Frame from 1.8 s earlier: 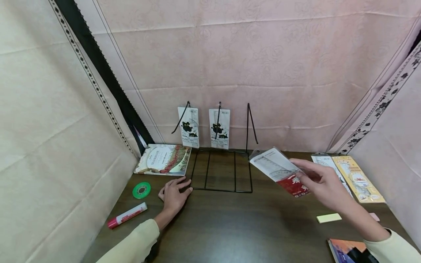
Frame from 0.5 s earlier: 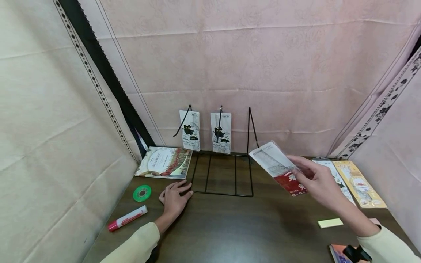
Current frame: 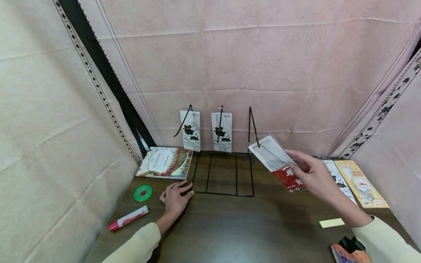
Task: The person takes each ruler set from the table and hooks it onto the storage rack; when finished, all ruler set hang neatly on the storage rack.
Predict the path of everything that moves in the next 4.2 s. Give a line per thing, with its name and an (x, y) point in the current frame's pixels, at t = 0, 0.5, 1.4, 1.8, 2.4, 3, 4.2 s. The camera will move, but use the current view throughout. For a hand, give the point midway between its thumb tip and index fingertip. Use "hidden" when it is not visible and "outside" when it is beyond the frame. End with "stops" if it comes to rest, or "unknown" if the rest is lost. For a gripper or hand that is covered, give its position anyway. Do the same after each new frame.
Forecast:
red and white ruler set: (277, 163) (273, 158) (262, 150) (258, 145) (254, 140) (252, 139) (249, 135)
right hand: (286, 158) (278, 152) (267, 143) (263, 140) (259, 138) (257, 140) (257, 143)

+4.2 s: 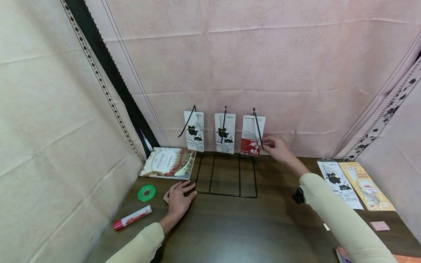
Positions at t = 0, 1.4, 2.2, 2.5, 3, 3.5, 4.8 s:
right hand: (260, 144) (339, 169) (340, 178) stops

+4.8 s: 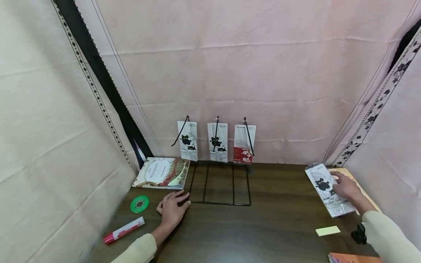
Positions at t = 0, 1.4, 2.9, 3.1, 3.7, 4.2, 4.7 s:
white ruler set with black cartoon: (329, 190) (314, 183) (254, 173) (245, 173) (223, 173) (208, 167) (200, 166)
right hand: (333, 179) (314, 173) (259, 169) (251, 169) (230, 170) (216, 164) (208, 163)

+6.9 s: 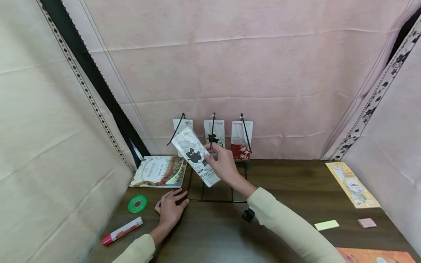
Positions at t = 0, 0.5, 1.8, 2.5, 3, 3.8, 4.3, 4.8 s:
white ruler set with black cartoon: (195, 156) (193, 154) (186, 150) (183, 148) (184, 146) (187, 145) stops
right hand: (202, 152) (198, 150) (191, 149) (189, 147) (188, 146) (192, 148) (204, 153) (226, 166)

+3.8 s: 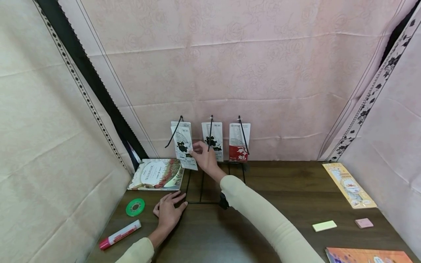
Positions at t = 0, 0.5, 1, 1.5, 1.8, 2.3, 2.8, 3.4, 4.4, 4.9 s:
right hand: (190, 150) (202, 155) (224, 168) (268, 176) (294, 171) (329, 174) (336, 182) unknown

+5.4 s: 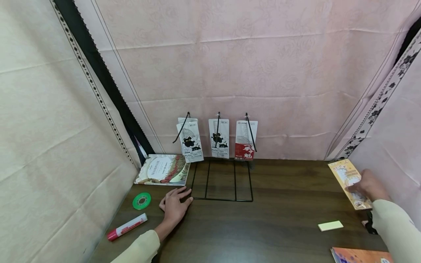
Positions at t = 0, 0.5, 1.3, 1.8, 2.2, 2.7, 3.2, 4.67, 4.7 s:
yellow ruler set: (351, 184) (353, 184) (347, 184) (336, 179) (319, 175) (297, 171) (281, 169) (247, 163) (247, 163)
right hand: (353, 185) (352, 180) (346, 177) (333, 172) (317, 169) (295, 166) (279, 164) (252, 161) (252, 161)

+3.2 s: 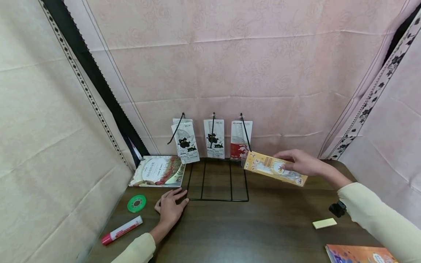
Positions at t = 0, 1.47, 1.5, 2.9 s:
yellow ruler set: (276, 169) (242, 163) (242, 163) (238, 162)
right hand: (274, 163) (248, 161) stops

